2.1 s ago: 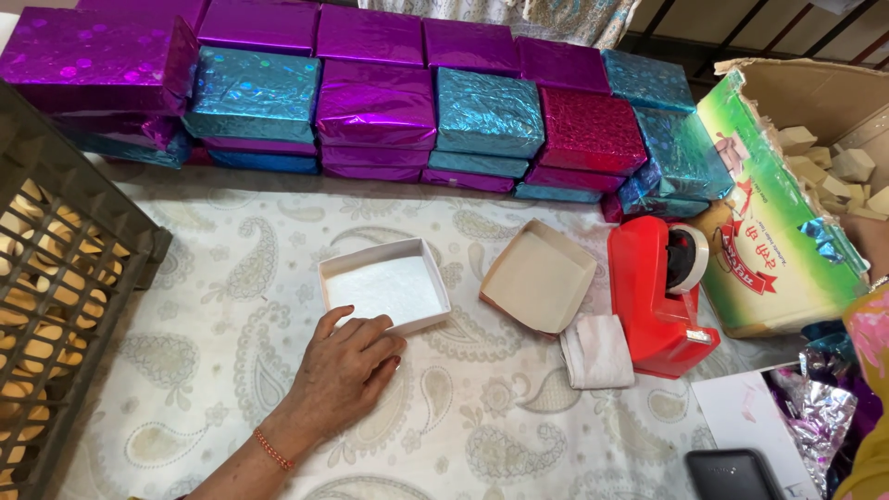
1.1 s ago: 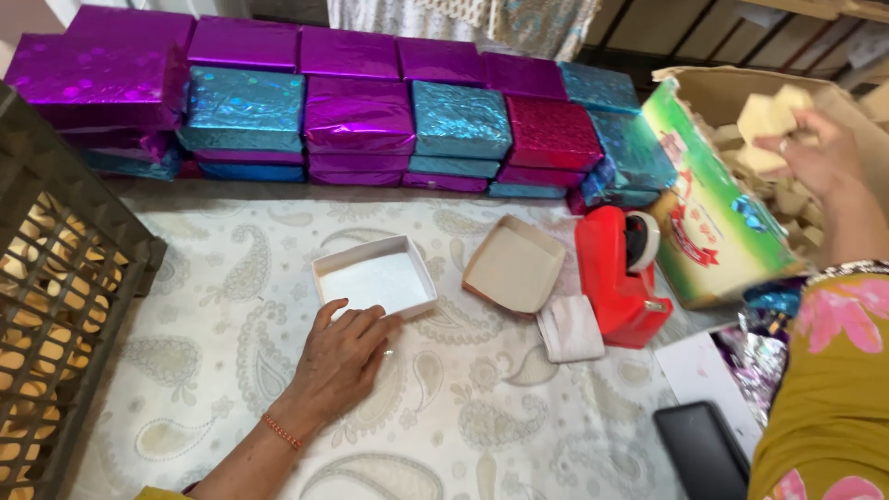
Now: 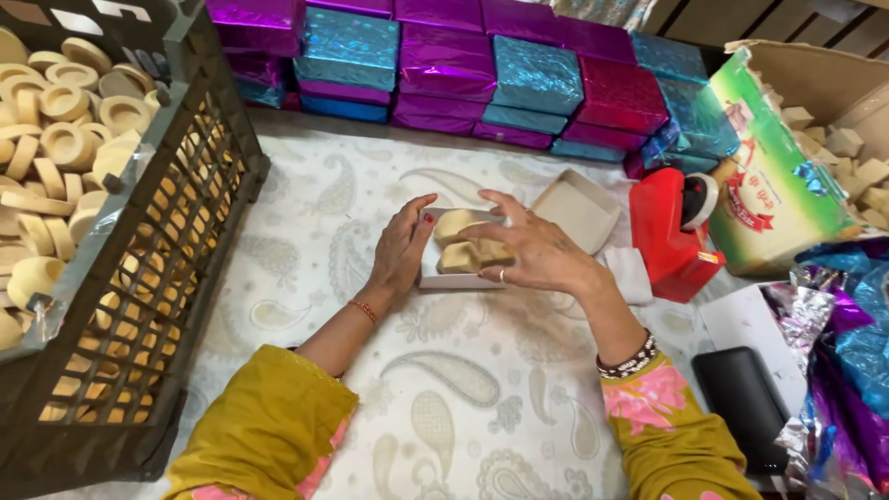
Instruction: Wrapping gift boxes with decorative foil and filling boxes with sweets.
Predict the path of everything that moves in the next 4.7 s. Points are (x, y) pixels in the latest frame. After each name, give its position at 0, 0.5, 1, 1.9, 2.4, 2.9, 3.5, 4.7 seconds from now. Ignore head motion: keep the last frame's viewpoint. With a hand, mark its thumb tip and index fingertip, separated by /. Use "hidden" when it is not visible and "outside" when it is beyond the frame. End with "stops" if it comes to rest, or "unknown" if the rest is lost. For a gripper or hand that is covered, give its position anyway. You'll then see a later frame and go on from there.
left hand: (429, 218)/(431, 196) (455, 255)/(450, 232) (466, 272)/(448, 246) (454, 255)/(442, 225) (452, 253)/(453, 236) (460, 263)/(455, 237) (453, 244)/(443, 235) (428, 225)/(422, 208)
right hand: (489, 276)/(469, 235) (504, 256)/(502, 236) (491, 254)/(489, 237) (494, 268)/(475, 240) (497, 265)/(486, 244) (489, 258)/(484, 236) (481, 242)/(485, 226) (530, 232)/(531, 212)

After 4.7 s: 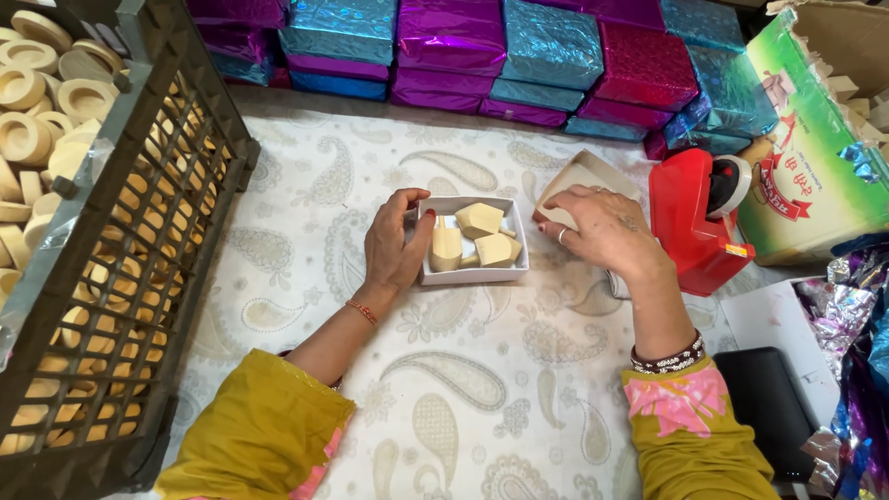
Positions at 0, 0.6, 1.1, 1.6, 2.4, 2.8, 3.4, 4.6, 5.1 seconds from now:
white cardboard box base: (472, 240) (472, 241) (472, 240) (475, 241) (474, 264) (470, 276) (470, 276) hidden hidden
orange and red printed box lid: (589, 185) (589, 185) (589, 185) (590, 190) (485, 201) (475, 212) (473, 229) (476, 242) (473, 243)
left hand: (432, 216)/(427, 197) (435, 218)/(431, 200) (437, 221)/(431, 200) (421, 205)/(420, 192) (406, 196)/(406, 173) (420, 206)/(415, 178) (434, 222)/(416, 180) (442, 242)/(440, 204) (442, 232)/(433, 191)
right hand: (545, 225)/(546, 203) (507, 245)/(516, 241) (509, 240)/(506, 230) (547, 233)/(558, 222) (558, 178)/(547, 161) (535, 191)/(530, 176) (523, 212)/(524, 199) (516, 222)/(520, 206) (495, 245)/(502, 194)

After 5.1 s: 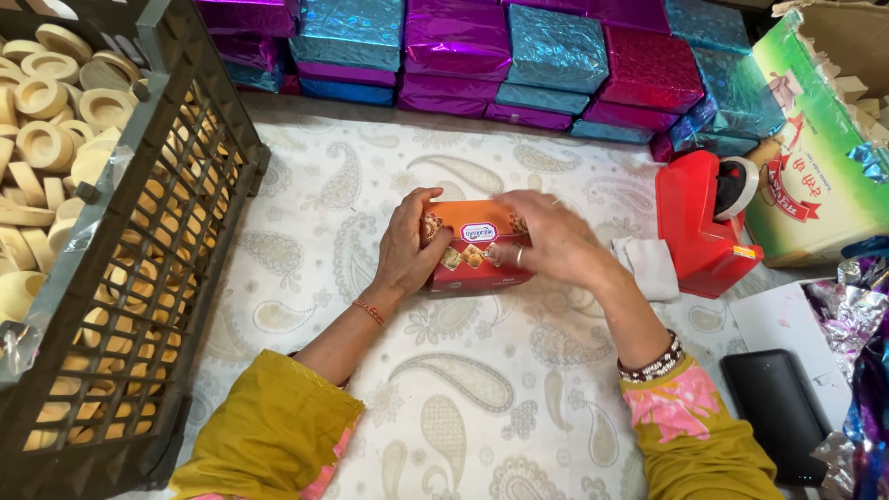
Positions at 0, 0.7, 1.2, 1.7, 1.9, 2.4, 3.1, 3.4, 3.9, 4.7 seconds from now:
orange and red printed box lid: (476, 244) (470, 215) (482, 207) (485, 208) (485, 210) (485, 208) (476, 205) (465, 209) (450, 210) (472, 213)
left hand: (446, 235)/(437, 194) (444, 224)/(429, 184) (429, 218)/(427, 184) (433, 213)/(431, 183) (435, 212)/(433, 183) (435, 211)/(434, 181) (424, 207)/(423, 182) (410, 211)/(406, 188) (397, 212)/(385, 188) (419, 216)/(414, 193)
right hand: (499, 247)/(506, 197) (477, 266)/(472, 212) (570, 331)/(465, 249) outside outside outside/(556, 461) outside outside outside outside

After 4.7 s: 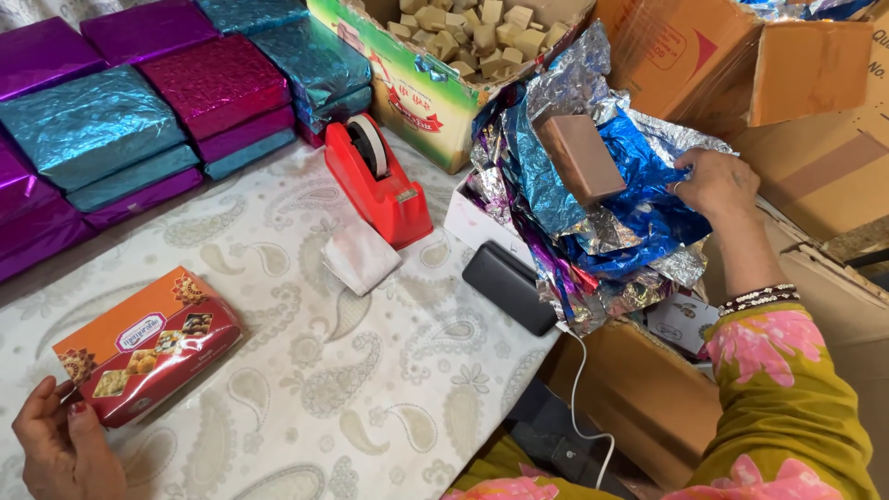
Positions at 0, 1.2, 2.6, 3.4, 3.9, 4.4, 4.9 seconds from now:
blue and silver foil sheet: (650, 187) (674, 138) (623, 130) (587, 164) (591, 168) (576, 150) (552, 127)
left hand: (79, 406)/(50, 388) (83, 406)/(57, 395) (409, 308)/(396, 264) (511, 245)/(508, 250) (529, 233)/(513, 234) (512, 195)/(509, 197) (492, 183)/(500, 180)
right hand: (669, 191)/(683, 167) (739, 89)/(742, 98) (548, 206)/(552, 198) (594, 187)/(607, 176) (597, 239)/(608, 219) (579, 241)/(591, 229) (583, 241)/(586, 226)

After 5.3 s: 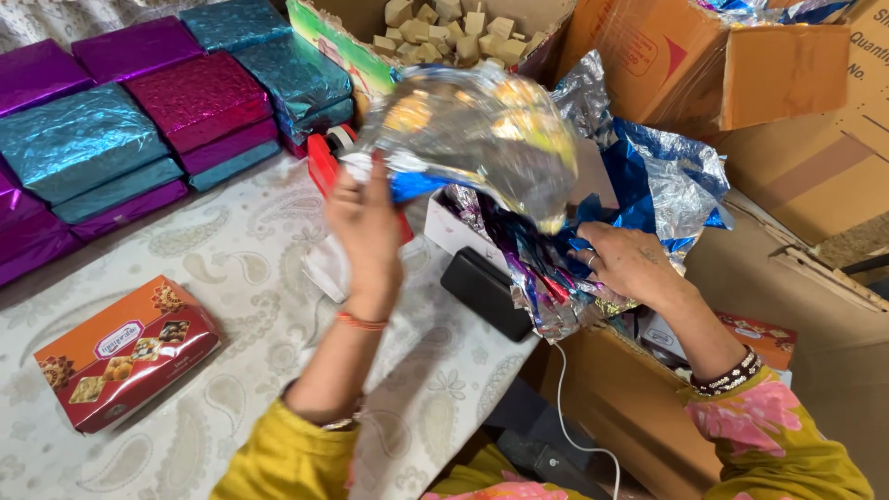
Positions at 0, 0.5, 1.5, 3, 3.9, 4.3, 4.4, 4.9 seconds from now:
orange and red printed box lid: (128, 353) (128, 353) (141, 372) (234, 283) stops
blue and silver foil sheet: (469, 142) (302, 221) outside outside (221, 440) (164, 450) (154, 452) (137, 472)
left hand: (384, 161)/(391, 173) (182, 266)/(190, 262) outside (26, 496)/outside (130, 488)/(129, 444) (22, 469)/outside (14, 469)/outside (23, 474)/outside
right hand: (587, 257)/(584, 239) (573, 268)/(579, 238) (167, 436)/(118, 398) (194, 417)/(159, 422) (208, 357)/(196, 338) (225, 335)/(206, 331) (221, 337)/(201, 339) (196, 443)/(124, 466)

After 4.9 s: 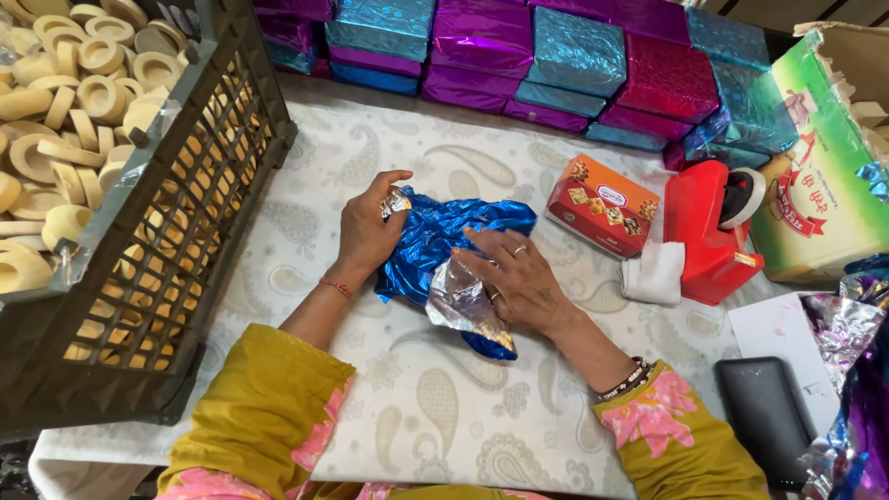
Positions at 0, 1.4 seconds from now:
left hand: (403, 204)/(406, 172) (455, 267)/(461, 241)
right hand: (484, 277)/(459, 250) (535, 238)/(542, 231)

